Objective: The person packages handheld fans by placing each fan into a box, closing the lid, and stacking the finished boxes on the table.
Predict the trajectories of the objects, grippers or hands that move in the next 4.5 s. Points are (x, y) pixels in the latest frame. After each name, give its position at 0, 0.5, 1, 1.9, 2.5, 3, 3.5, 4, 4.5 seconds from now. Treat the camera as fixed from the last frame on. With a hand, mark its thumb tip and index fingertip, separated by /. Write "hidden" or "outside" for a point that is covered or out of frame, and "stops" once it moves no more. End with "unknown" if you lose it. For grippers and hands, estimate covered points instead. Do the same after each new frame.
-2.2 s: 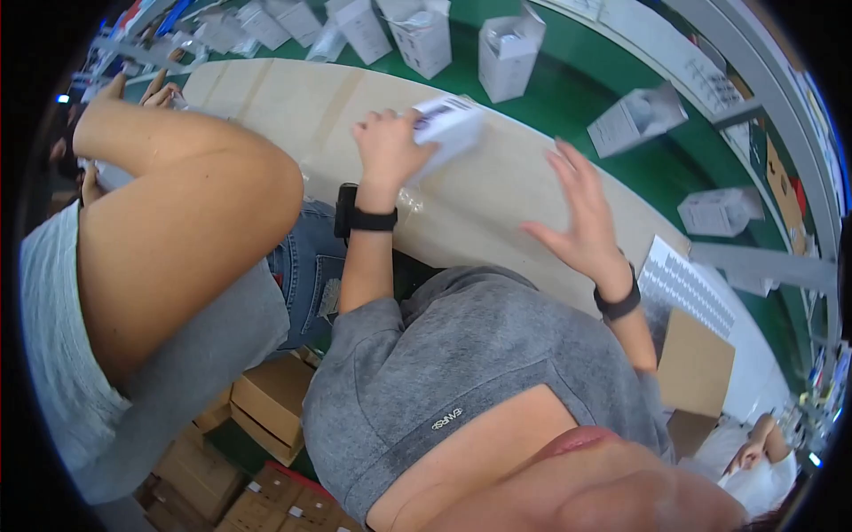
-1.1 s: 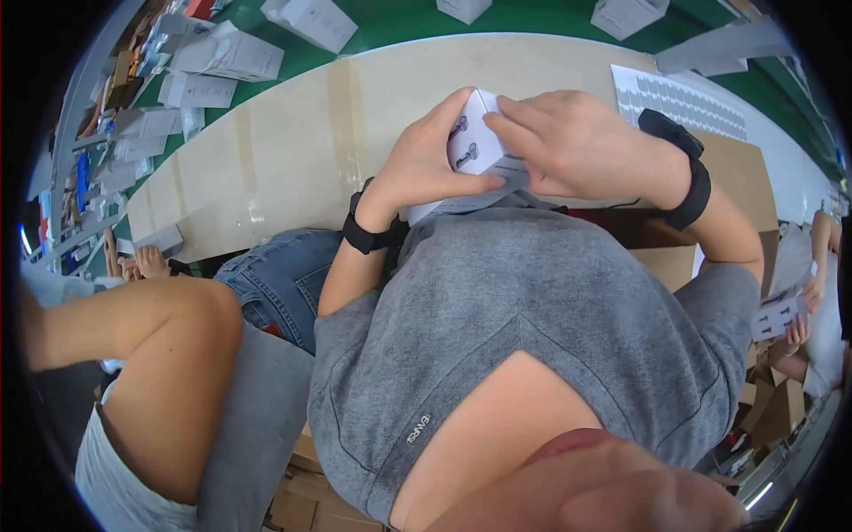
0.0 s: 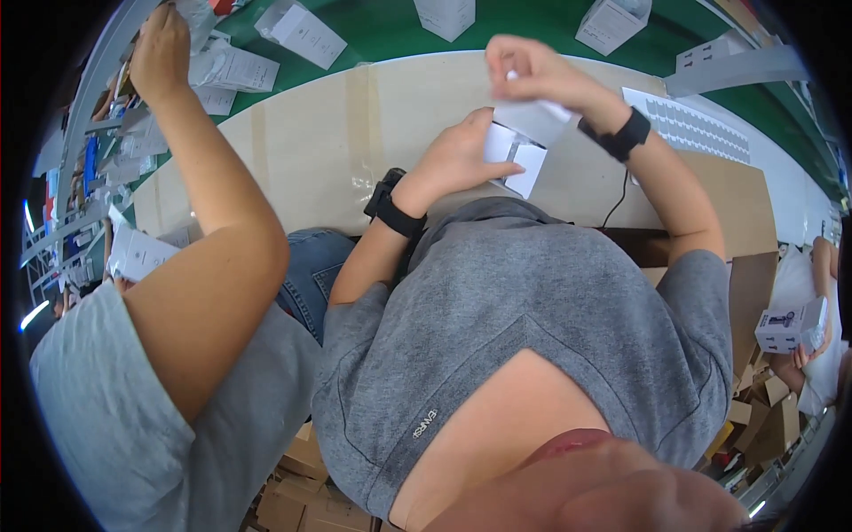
white handheld fan box: (516, 153) (524, 121) (523, 115) (541, 108) (526, 113) (521, 105) (545, 104) (533, 113) (335, 26)
handheld fan in plastic bag: hidden (515, 120) (526, 113) (528, 111) (538, 97) (537, 92) (521, 69) (507, 47) outside
left hand: (516, 174)/(506, 113) (490, 102)/(485, 101) (515, 134)/(522, 121) (518, 129)/(517, 118) (522, 111)/(529, 86) (523, 116)/(512, 51) (539, 119)/(514, 57) (550, 107)/(524, 50) (340, 14)/(297, 23)
right hand: (506, 90)/(511, 77) (556, 152)/(547, 131) (557, 152)/(556, 134) (559, 141)/(533, 131) (564, 127)/(558, 120) (551, 105)/(550, 97) (556, 47)/(556, 44) (609, 23)/(590, 2) outside

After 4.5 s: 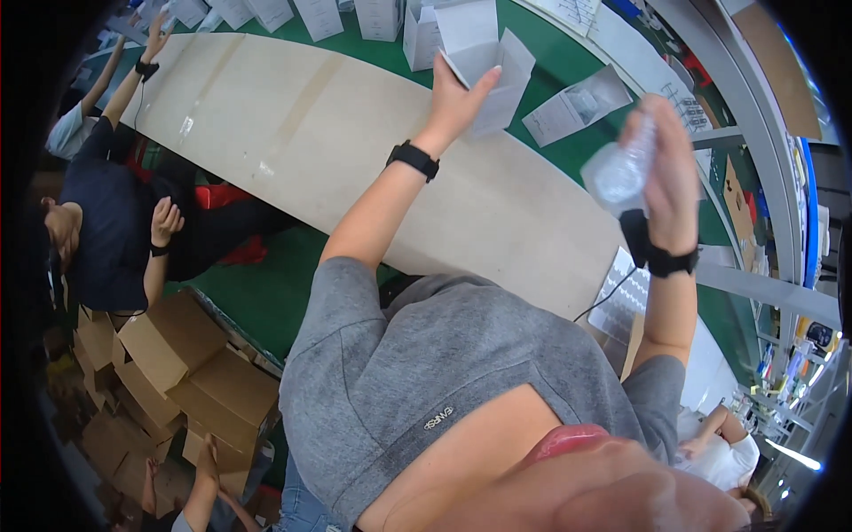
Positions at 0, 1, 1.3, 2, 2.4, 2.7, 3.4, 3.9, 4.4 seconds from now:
white handheld fan box: (486, 77) (471, 32) stops
handheld fan in plastic bag: (622, 166) (496, 80) stops
white handheld fan box: hidden hidden hidden (622, 415) (621, 414) (668, 432) (611, 365) (594, 380) (583, 393)
left hand: (506, 76)/(467, 50) (504, 58)/(436, 34) (614, 266)/(628, 261) (601, 461)/(609, 460) (600, 424)/(612, 419) (611, 422)/(643, 406) (585, 382)/(634, 333) (563, 389)/(619, 349) (554, 399)/(612, 356)
right hand: (663, 102)/(646, 102) (685, 238)/(682, 223) (697, 377)/(695, 364) (610, 426)/(630, 416) (605, 425)/(635, 406) (651, 434)/(682, 425) (633, 396)/(650, 365) (623, 417)/(646, 398) (596, 428)/(611, 427)

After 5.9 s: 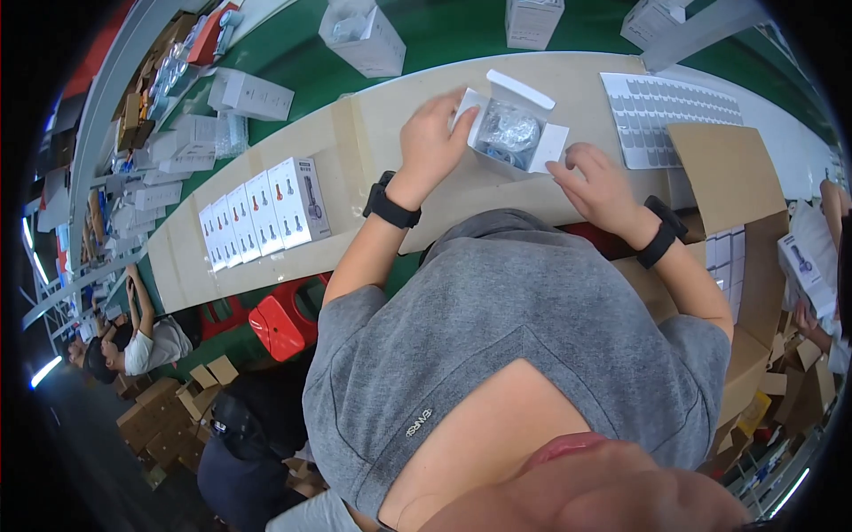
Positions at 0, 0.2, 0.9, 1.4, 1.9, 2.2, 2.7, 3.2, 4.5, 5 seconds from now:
white handheld fan box: (511, 133) (533, 138) (507, 144) (515, 139) (445, 123) (445, 123) (477, 127) (508, 3) (420, 14) (420, 14)
handheld fan in plastic bag: (509, 130) (534, 140) (510, 147) (530, 149) (443, 166) (406, 206) (465, 125) outside outside outside
white handheld fan box: hidden hidden hidden hidden hidden hidden hidden hidden (686, 264) (730, 271)
left hand: (479, 110)/(469, 109) (521, 151)/(521, 131) (499, 157)/(497, 146) (507, 171)/(511, 147) (449, 193)/(434, 148) (416, 236)/(388, 182) (467, 143)/(452, 104) (417, 70)/(375, 33) (533, 210)/(536, 207) (594, 267)/(636, 204)
right hand: (564, 186)/(557, 166) (560, 183)/(559, 167) (539, 167)/(535, 158) (545, 180)/(548, 177) (512, 216)/(526, 216) (491, 262)/(492, 247) (491, 195)/(512, 68) (494, 24)/outside (682, 265)/(700, 249) (705, 291)/(745, 253)

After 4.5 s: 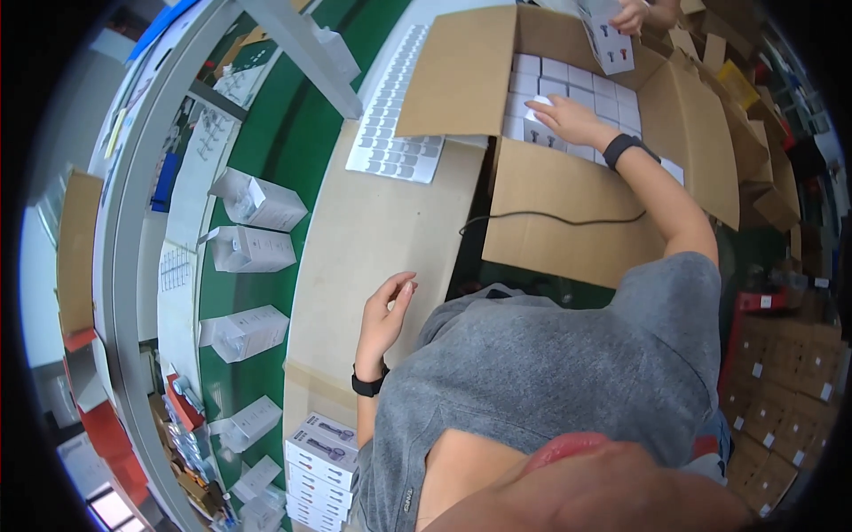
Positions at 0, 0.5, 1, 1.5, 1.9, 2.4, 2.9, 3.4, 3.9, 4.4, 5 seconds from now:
white handheld fan box: (542, 122) (516, 102) (390, 317) (404, 351) (401, 342) (407, 328) (404, 325) (414, 317) (379, 301) (377, 307) (385, 312)
left hand: (411, 285)/(416, 277) (460, 267)/(406, 215) (419, 324)/(354, 274) (427, 360)/(386, 299) (427, 348)/(391, 286) (430, 343)/(389, 287) (430, 330)/(398, 276) (435, 330)/(408, 281) (408, 319)/(372, 279) (363, 310)/(369, 306) (407, 323)/(396, 313)
right hand: (540, 129)/(531, 100) (538, 135)/(494, 80) (421, 274)/(368, 261) (439, 289)/(389, 300) (447, 299)/(390, 313) (451, 275)/(398, 278) (446, 293)/(387, 294) (470, 278)/(418, 274) (370, 261)/(360, 257) (412, 310)/(388, 316) (436, 301)/(421, 300)

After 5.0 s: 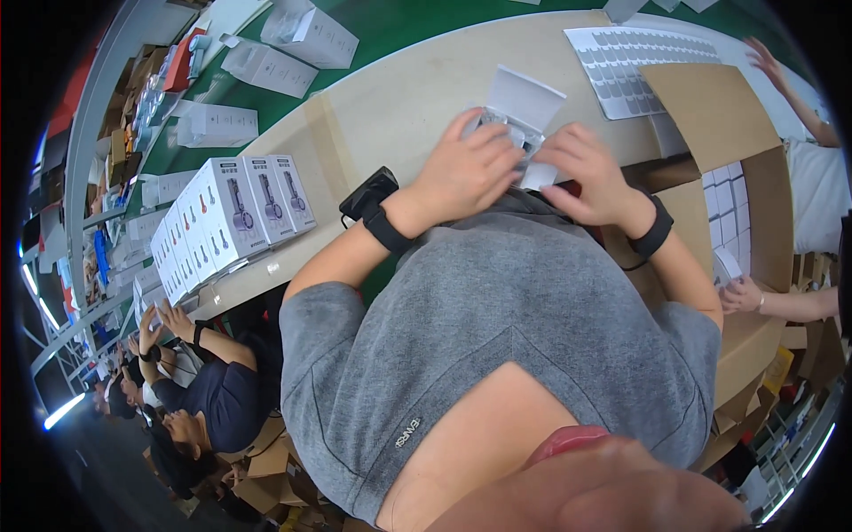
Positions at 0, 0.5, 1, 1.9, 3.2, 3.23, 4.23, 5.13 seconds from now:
white handheld fan box: (516, 136) (514, 120) (463, 122) (322, 37) (333, 30) stops
handheld fan in plastic bag: (506, 136) (515, 138) (453, 144) hidden hidden hidden hidden hidden
white handheld fan box: hidden hidden hidden hidden (689, 218) (689, 219) hidden (779, 232)
left hand: (512, 165)/(516, 148) (497, 140)/(504, 122) (454, 178)/(464, 132) (298, 29)/(288, 22) (477, 138)/(485, 128) (482, 137)/(489, 126) (506, 207)/(494, 196) (756, 241)/(778, 190)
right hand: (550, 179)/(544, 164) (533, 170)/(533, 158) (513, 203)/(508, 169) unknown

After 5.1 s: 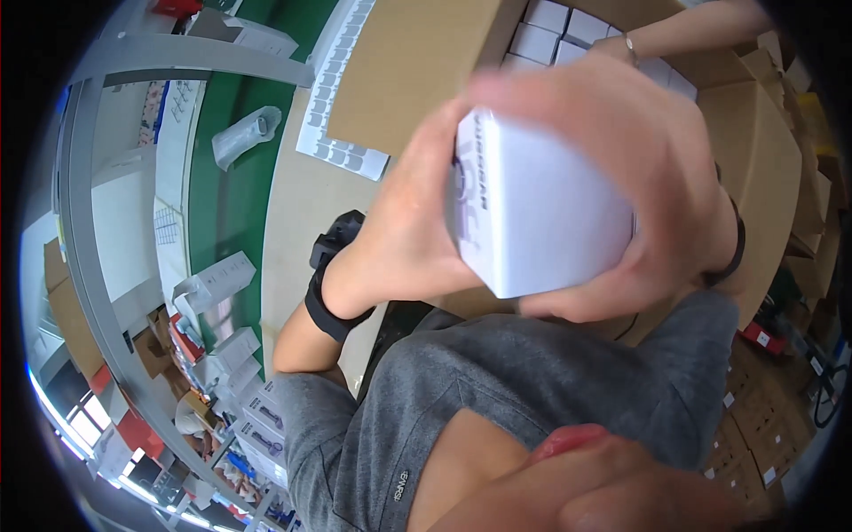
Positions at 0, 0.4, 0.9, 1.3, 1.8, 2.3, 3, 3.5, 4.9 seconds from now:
white handheld fan box: (539, 199) (268, 231) (302, 263) (291, 316) (270, 377) (263, 362) (293, 384) (293, 375) (296, 351)
white handheld fan box: hidden (505, 110) (523, 113) (332, 137) (302, 307) stops
left hand: (525, 248)/(492, 106) (249, 247)/(246, 229) (321, 259)/(285, 263) (297, 325)/(260, 298) (260, 392)/(248, 362) (263, 371)/(228, 359) (316, 378)/(263, 366) (318, 373)/(264, 354) (295, 345)/(300, 340)
right hand: (573, 212)/(530, 88) (534, 115)/(506, 105) (546, 113)/(514, 90) (382, 177)/(322, 132) (299, 312)/(254, 270) (273, 339)/(249, 323) (293, 371)/(268, 381) (291, 363)/(266, 372) (293, 350)/(269, 360)

